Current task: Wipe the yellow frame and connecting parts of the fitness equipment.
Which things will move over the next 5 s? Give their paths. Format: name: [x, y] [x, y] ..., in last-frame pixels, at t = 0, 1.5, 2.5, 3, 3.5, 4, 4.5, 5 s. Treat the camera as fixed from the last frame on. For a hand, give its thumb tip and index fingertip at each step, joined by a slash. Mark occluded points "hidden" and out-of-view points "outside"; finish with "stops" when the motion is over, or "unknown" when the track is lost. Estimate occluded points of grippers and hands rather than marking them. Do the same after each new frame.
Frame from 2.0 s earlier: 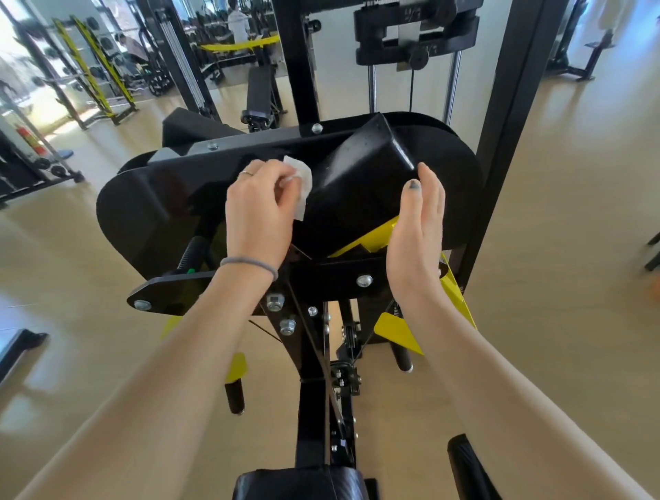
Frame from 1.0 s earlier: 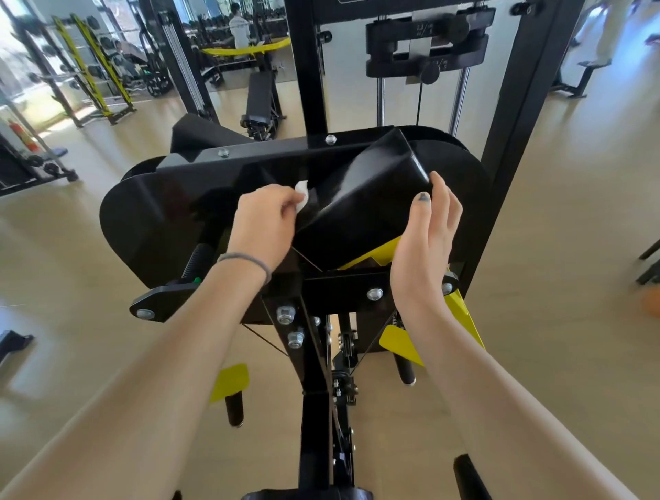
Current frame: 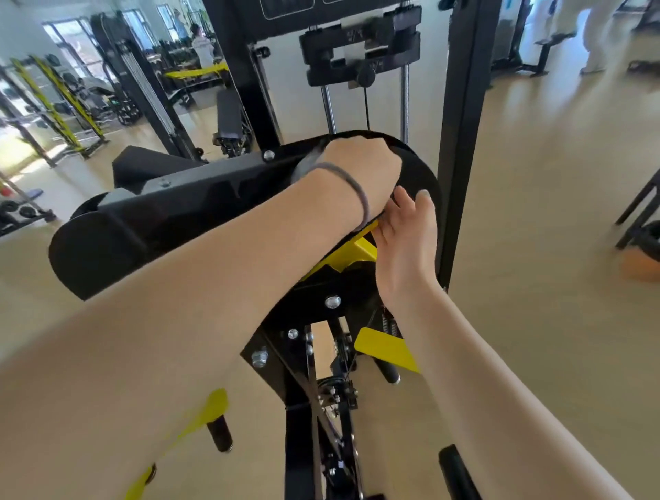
white cleaning wipe: hidden [231, 235] [197, 474] [214, 471] [202, 457] [210, 429] [232, 445] [250, 458]
left hand: [376, 172]/[373, 172] [229, 247]/[240, 239] [177, 470]/[177, 473] [198, 455]/[207, 459] [186, 456]/[196, 451] [204, 434]/[210, 430] [221, 412]/[226, 417] [237, 454]/[242, 460]
right hand: [413, 194]/[393, 187] [299, 267]/[330, 226] [201, 421]/[210, 404] [209, 453]/[212, 467] [230, 396]/[231, 400] [203, 383]/[206, 373] [205, 389]/[207, 381] [203, 392]/[204, 386]

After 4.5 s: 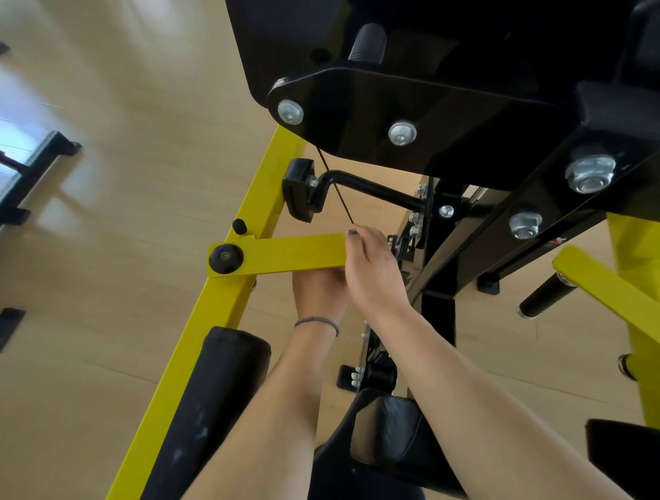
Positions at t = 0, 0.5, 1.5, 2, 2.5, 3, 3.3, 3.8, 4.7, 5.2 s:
white cleaning wipe: [336, 298] [333, 314] [165, 486] outside outside [194, 499] outside outside outside [185, 401]
left hand: [344, 262]/[355, 270] [322, 304]/[323, 312] outside/[160, 489] outside outside outside/[165, 472] outside outside outside [249, 441]/[269, 379]
right hand: [356, 229]/[349, 221] [349, 232]/[341, 225] [230, 382]/[234, 335] [230, 382]/[240, 334] [202, 409]/[230, 348] [241, 403]/[239, 355] [194, 415]/[229, 350] [202, 413]/[228, 350] [209, 405]/[226, 348] [284, 449]/[284, 399]

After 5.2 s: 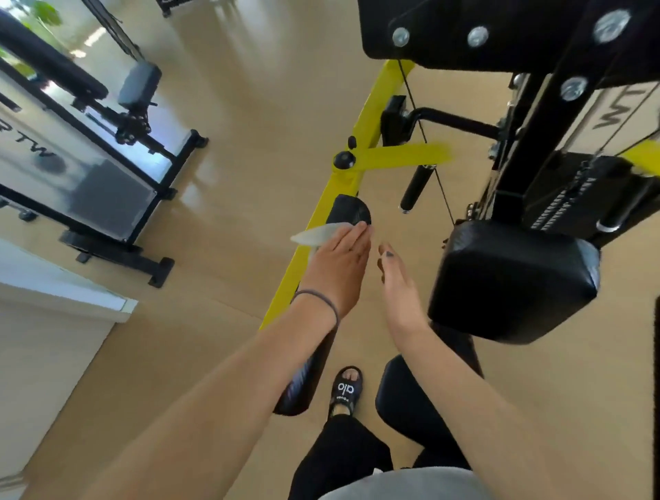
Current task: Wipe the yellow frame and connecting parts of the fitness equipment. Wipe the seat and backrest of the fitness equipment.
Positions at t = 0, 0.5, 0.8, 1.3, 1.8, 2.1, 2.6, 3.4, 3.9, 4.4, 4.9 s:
white cleaning wipe: [322, 236] [327, 260] [321, 306] [328, 294] [346, 260] [370, 230] [368, 248] [344, 368] [287, 422] [315, 384] [320, 379]
left hand: [359, 267]/[373, 230] [326, 211]/[331, 186] [332, 220]/[337, 207] [335, 221]/[330, 199] [336, 223]/[332, 199] [336, 221]/[332, 197] [336, 221]/[331, 196] [331, 226]/[324, 194] [293, 318]/[290, 282] [283, 320]/[286, 291] [288, 322]/[290, 290]
right hand: [387, 252]/[384, 239] [327, 281]/[343, 256] [305, 323]/[336, 298] [320, 296]/[342, 275] [336, 267]/[336, 253] [371, 239]/[341, 240] [376, 240]/[348, 248] [317, 367]/[325, 373] [315, 387]/[295, 382] [333, 366]/[301, 353] [331, 370]/[301, 355]

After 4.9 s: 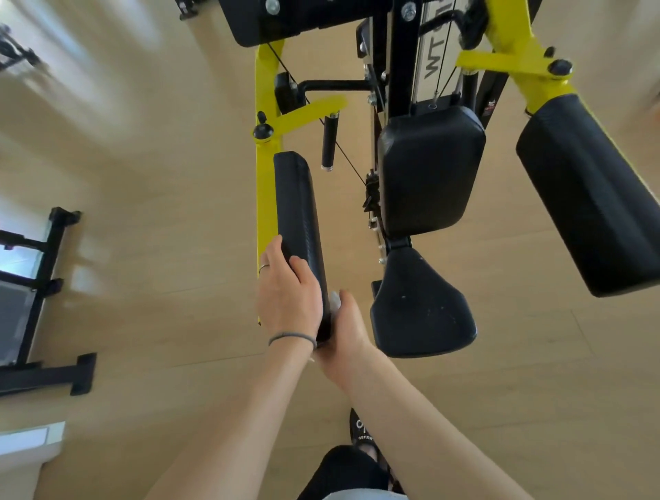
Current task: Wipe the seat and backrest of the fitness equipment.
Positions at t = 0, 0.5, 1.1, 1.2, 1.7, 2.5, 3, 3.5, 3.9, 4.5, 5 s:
white cleaning wipe: [333, 306] [391, 328] [471, 321] [453, 321] [417, 333] [414, 342] [455, 333] [454, 333] [463, 329] [447, 287] [446, 282]
left hand: [287, 256]/[275, 234] [365, 301]/[373, 273] [394, 328]/[379, 309] [388, 325]/[372, 310] [377, 313]/[373, 303] [376, 314]/[384, 317] [375, 317]/[374, 305] [378, 319]/[382, 309] [379, 322]/[384, 310] stops
right hand: [339, 293]/[307, 298] [421, 320]/[379, 316] [466, 329]/[458, 312] [447, 336]/[441, 314] [409, 355]/[398, 333] [405, 374]/[400, 341] [439, 353]/[441, 324] [437, 351]/[438, 326] [454, 343]/[450, 321] [440, 296]/[434, 288] [432, 297]/[434, 280]

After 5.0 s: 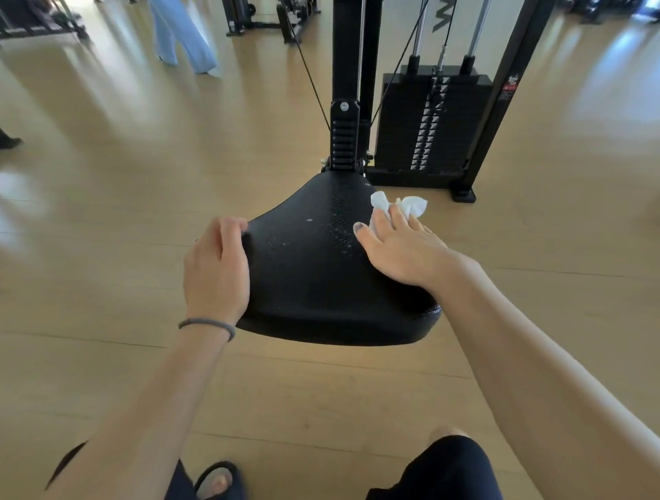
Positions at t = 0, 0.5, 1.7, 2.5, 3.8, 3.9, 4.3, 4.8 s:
white cleaning wipe: [397, 210] [363, 225] [255, 232] [356, 180] [273, 247] [289, 237] [299, 261] [284, 262]
left hand: [226, 223]/[252, 229] [226, 223]/[251, 232] [221, 229]/[231, 211] [210, 223]/[230, 215] [214, 228]/[234, 217] [211, 227]/[235, 214] [211, 227]/[235, 217] [200, 224]/[234, 219]
right hand: [361, 225]/[379, 217] [321, 249]/[344, 217] [238, 237]/[237, 218] [332, 194]/[352, 184] [261, 276]/[253, 240] [281, 251]/[274, 220] [287, 298]/[284, 258] [252, 305]/[262, 263]

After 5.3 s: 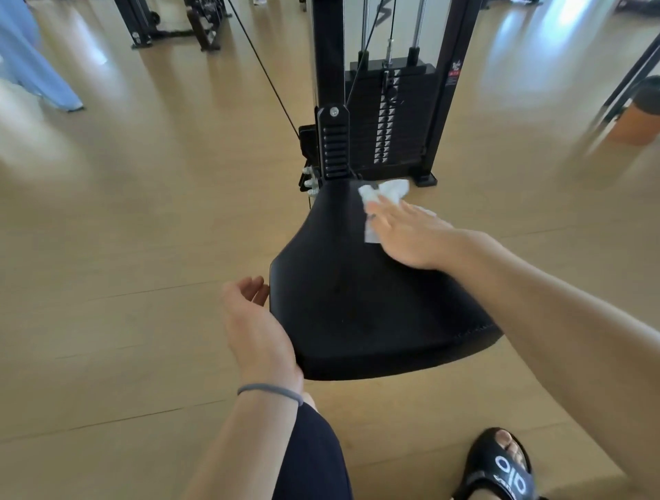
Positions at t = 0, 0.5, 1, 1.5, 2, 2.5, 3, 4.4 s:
white cleaning wipe: [382, 202] [385, 210] [325, 305] [393, 306] [311, 291] [373, 189] [391, 243] hidden
left hand: [244, 282]/[270, 271] [247, 282]/[276, 275] [262, 281]/[288, 282] [262, 281]/[289, 278] [256, 279]/[277, 273] [243, 280]/[276, 272] [310, 231]/[276, 198] unknown
right hand: [376, 216]/[370, 202] [386, 230]/[369, 207] [322, 353]/[298, 305] [384, 343]/[354, 296] [309, 316]/[281, 293] [375, 204]/[369, 194] [405, 175]/[362, 213] unknown

